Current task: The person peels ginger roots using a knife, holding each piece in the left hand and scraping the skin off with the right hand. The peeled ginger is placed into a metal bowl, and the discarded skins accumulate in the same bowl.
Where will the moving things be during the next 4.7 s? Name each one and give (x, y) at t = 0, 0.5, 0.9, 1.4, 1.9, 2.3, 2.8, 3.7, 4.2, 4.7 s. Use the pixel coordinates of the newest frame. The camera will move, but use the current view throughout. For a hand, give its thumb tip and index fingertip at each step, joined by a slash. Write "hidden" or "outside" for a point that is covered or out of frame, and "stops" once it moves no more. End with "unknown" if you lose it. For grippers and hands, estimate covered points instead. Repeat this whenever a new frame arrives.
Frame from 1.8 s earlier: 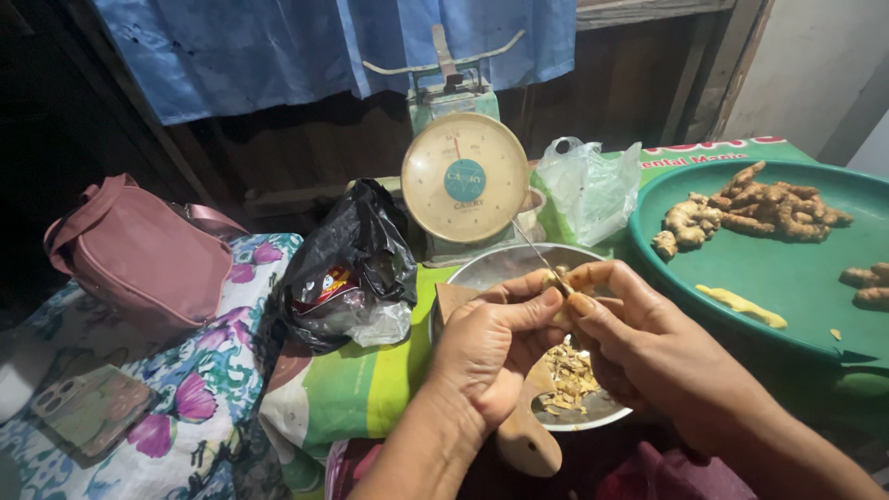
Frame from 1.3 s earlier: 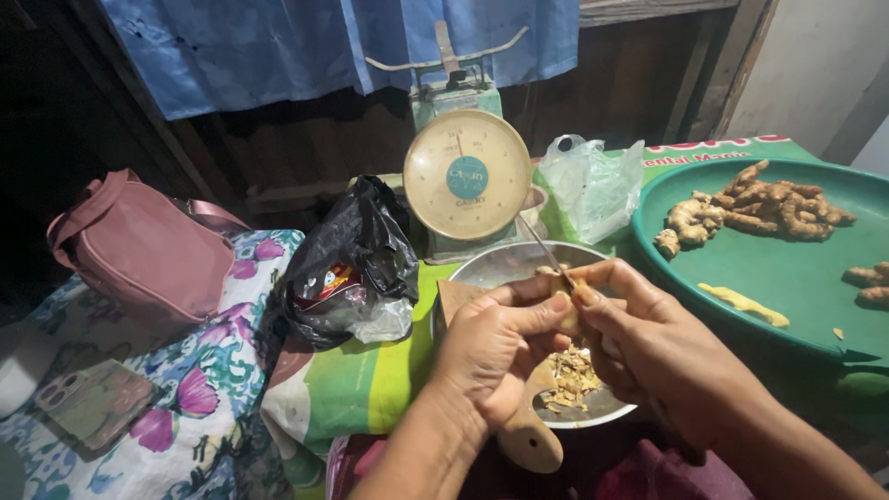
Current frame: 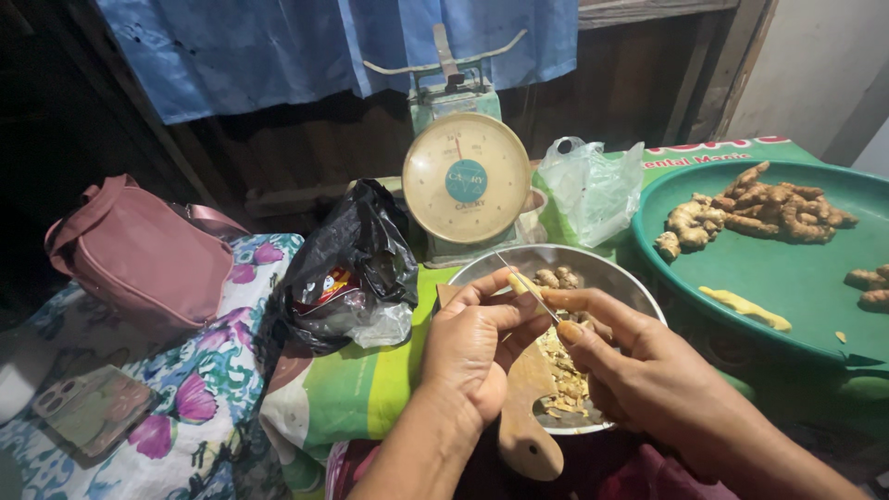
kitchen knife with dark handle: (558, 321) (556, 310) (560, 305) (569, 304) (562, 309) (567, 310) (561, 310) (595, 335) (618, 329) (565, 321)
slender ginger piece: (524, 292) (531, 290) (539, 296) (550, 304) (544, 302) (546, 306) (547, 310) (553, 307) (544, 302) (517, 291)
left hand: (523, 304)/(511, 275) (529, 298)/(517, 276) (538, 309)/(534, 284) (544, 315)/(546, 292) (542, 315)/(547, 290) (539, 318)/(545, 291) (539, 321)/(547, 290) (549, 324)/(556, 291) (535, 307)/(535, 288) (521, 297)/(509, 280)
right hand: (567, 336)/(547, 310) (561, 321)/(555, 312) (562, 313)/(555, 307) (572, 306)/(560, 306) (562, 317)/(559, 315) (569, 326)/(553, 303) (567, 331)/(552, 306) (587, 298)/(568, 312) (607, 300)/(596, 302) (563, 330)/(550, 310)

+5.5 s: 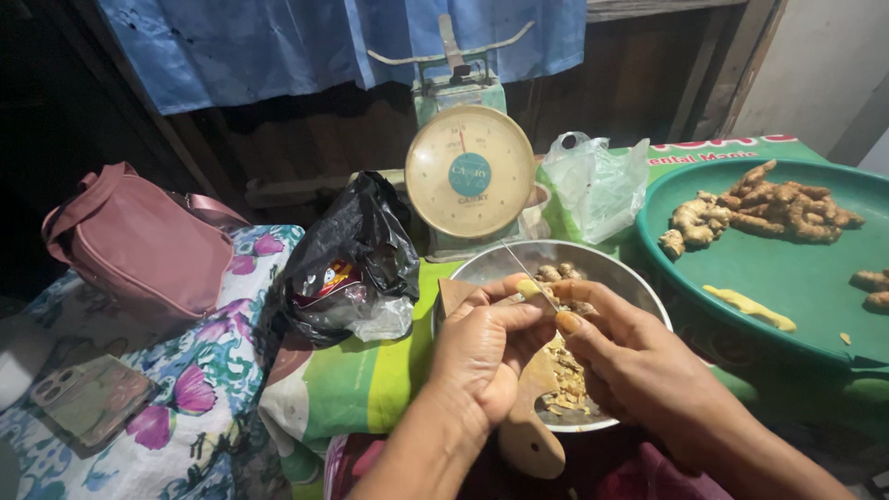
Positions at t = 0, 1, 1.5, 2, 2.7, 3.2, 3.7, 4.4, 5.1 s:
kitchen knife with dark handle: (558, 312) (578, 311) (579, 305) (627, 339) (574, 309) (626, 336) (564, 304) (564, 308) (568, 292)
slender ginger piece: (532, 293) (546, 295) (551, 298) (550, 294) (547, 290) (549, 289) (539, 284) (542, 284) (551, 281)
left hand: (529, 303)/(516, 281) (531, 301)/(537, 273) (536, 304)/(549, 285) (543, 297)/(535, 277) (544, 295)/(539, 277) (541, 297)/(541, 272) (521, 285)/(525, 268) (527, 295)/(530, 273) (544, 292)/(542, 274)
right hand: (561, 326)/(551, 303) (585, 321)/(565, 292) (579, 315)/(564, 293) (615, 289)/(594, 305) (573, 323)/(560, 300) (608, 288)/(583, 306) (580, 327)/(562, 290) (575, 331)/(560, 290) (576, 307)/(566, 298)

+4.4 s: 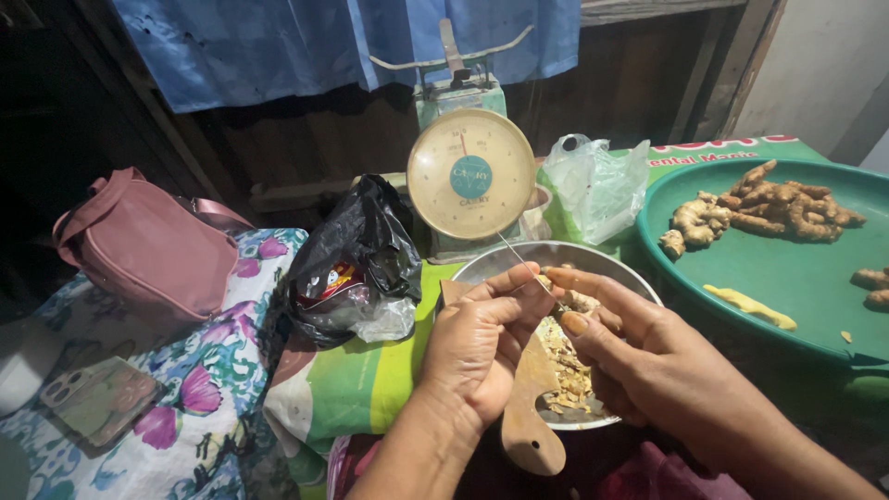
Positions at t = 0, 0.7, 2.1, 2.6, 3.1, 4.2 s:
kitchen knife with dark handle: (564, 308) (568, 293) (633, 295) (622, 304) (620, 319) (613, 318)
slender ginger piece: (542, 285) (551, 282) (566, 312) (547, 303) (531, 303) (537, 291)
left hand: (526, 296)/(530, 274) (543, 293)/(541, 274) (564, 309)/(565, 276) (543, 309)/(544, 273) (533, 305)/(526, 274) (541, 297)/(534, 272)
right hand: (574, 332)/(560, 290) (576, 307)/(566, 299) (631, 263)/(600, 261) (621, 271)/(587, 273) (615, 271)/(580, 271) (577, 319)/(576, 274)

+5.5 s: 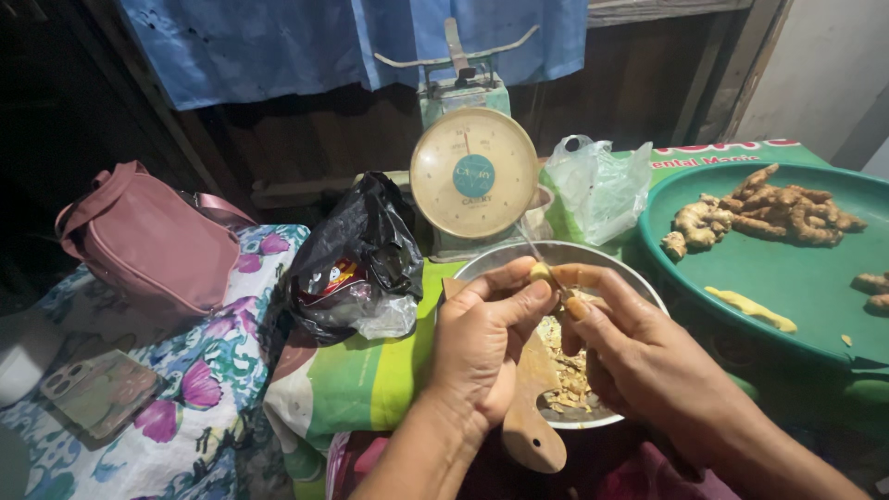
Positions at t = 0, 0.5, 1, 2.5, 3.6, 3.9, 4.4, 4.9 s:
kitchen knife with dark handle: (575, 306) (617, 341) (581, 306) (606, 337) (564, 305) (598, 344) (615, 335) (564, 308)
left hand: (537, 288)/(530, 266) (533, 285)/(547, 277) (525, 285)/(530, 270) (516, 283)/(520, 282) (534, 293)/(529, 291) (511, 281)/(523, 276) (541, 291)/(531, 283) (527, 292)/(530, 278)
right hand: (574, 310)/(555, 284) (601, 285)/(572, 294) (584, 318)/(572, 280) (590, 288)/(567, 310) (562, 314)/(557, 300) (582, 294)/(571, 317) (604, 297)/(574, 288) (578, 323)/(560, 277)

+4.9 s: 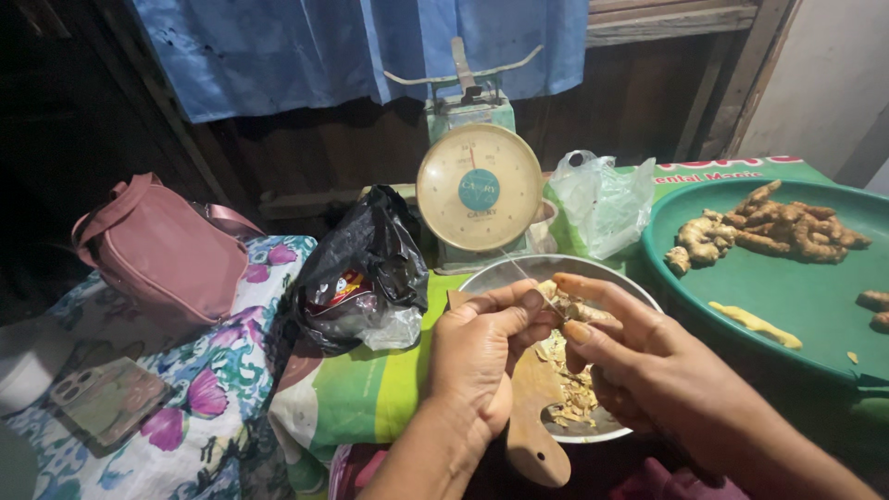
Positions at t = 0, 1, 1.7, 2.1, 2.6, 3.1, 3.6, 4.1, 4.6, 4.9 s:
kitchen knife with dark handle: (565, 319) (560, 317) (628, 327) (600, 327) (785, 289) (668, 284) (564, 280) (604, 305) (636, 338) (634, 368)
slender ginger piece: (546, 293) (531, 302) (541, 315) (573, 331) (748, 313) stops
short knobby ginger piece: hidden hidden (558, 302) (558, 302) (558, 302) (558, 302) (545, 300) (555, 297) (566, 320) (547, 308)
left hand: (528, 303)/(532, 289) (528, 307)/(527, 298) (531, 321)/(528, 312) (551, 341)/(554, 332) (561, 338)/(563, 333) (548, 340)/(545, 330) (522, 343)/(505, 328) (529, 321)/(529, 315) (553, 326)/(552, 304) (530, 312)/(532, 293)
right hand: (579, 334)/(561, 289) (567, 331)/(554, 302) (586, 341)/(585, 332) (571, 354)/(564, 333) (777, 317)/(789, 298) (706, 303)/(690, 294) (546, 315)/(554, 304) (570, 301)/(572, 306) (621, 289)/(595, 319) (620, 323)/(601, 339)

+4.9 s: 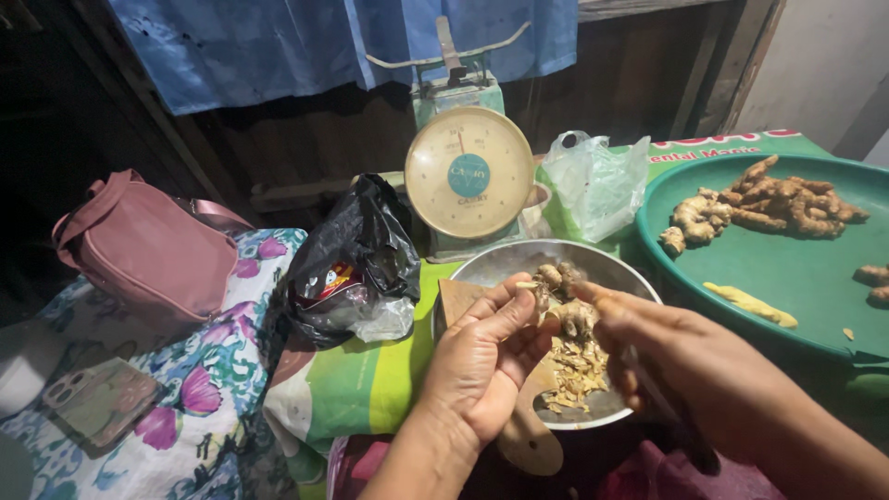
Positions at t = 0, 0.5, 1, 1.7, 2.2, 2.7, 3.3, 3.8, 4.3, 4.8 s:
kitchen knife with dark handle: (628, 354) (570, 325) (626, 342) (574, 322) (571, 317) (619, 341) (593, 310) (570, 311) stops
short knobby ginger piece: (536, 297) (541, 310) (555, 300) (546, 305) (546, 311) (555, 299) (559, 296) (552, 301) stops
left hand: (521, 301)/(524, 282) (532, 306)/(544, 291) (548, 296)/(565, 283) (524, 301)/(539, 287) (533, 306)/(548, 295) (550, 309)/(568, 296) (542, 301)/(542, 277) (546, 308)/(546, 294) (535, 304)/(536, 289) (541, 304)/(535, 290)
right hand: (613, 310)/(595, 326) (580, 343)/(562, 296) (604, 283)/(580, 297) (587, 336)/(567, 293) (570, 323)/(556, 309) (605, 295)/(591, 313) (604, 316)/(584, 292) (582, 325)/(564, 309) (586, 333)/(559, 302) (580, 333)/(561, 305)

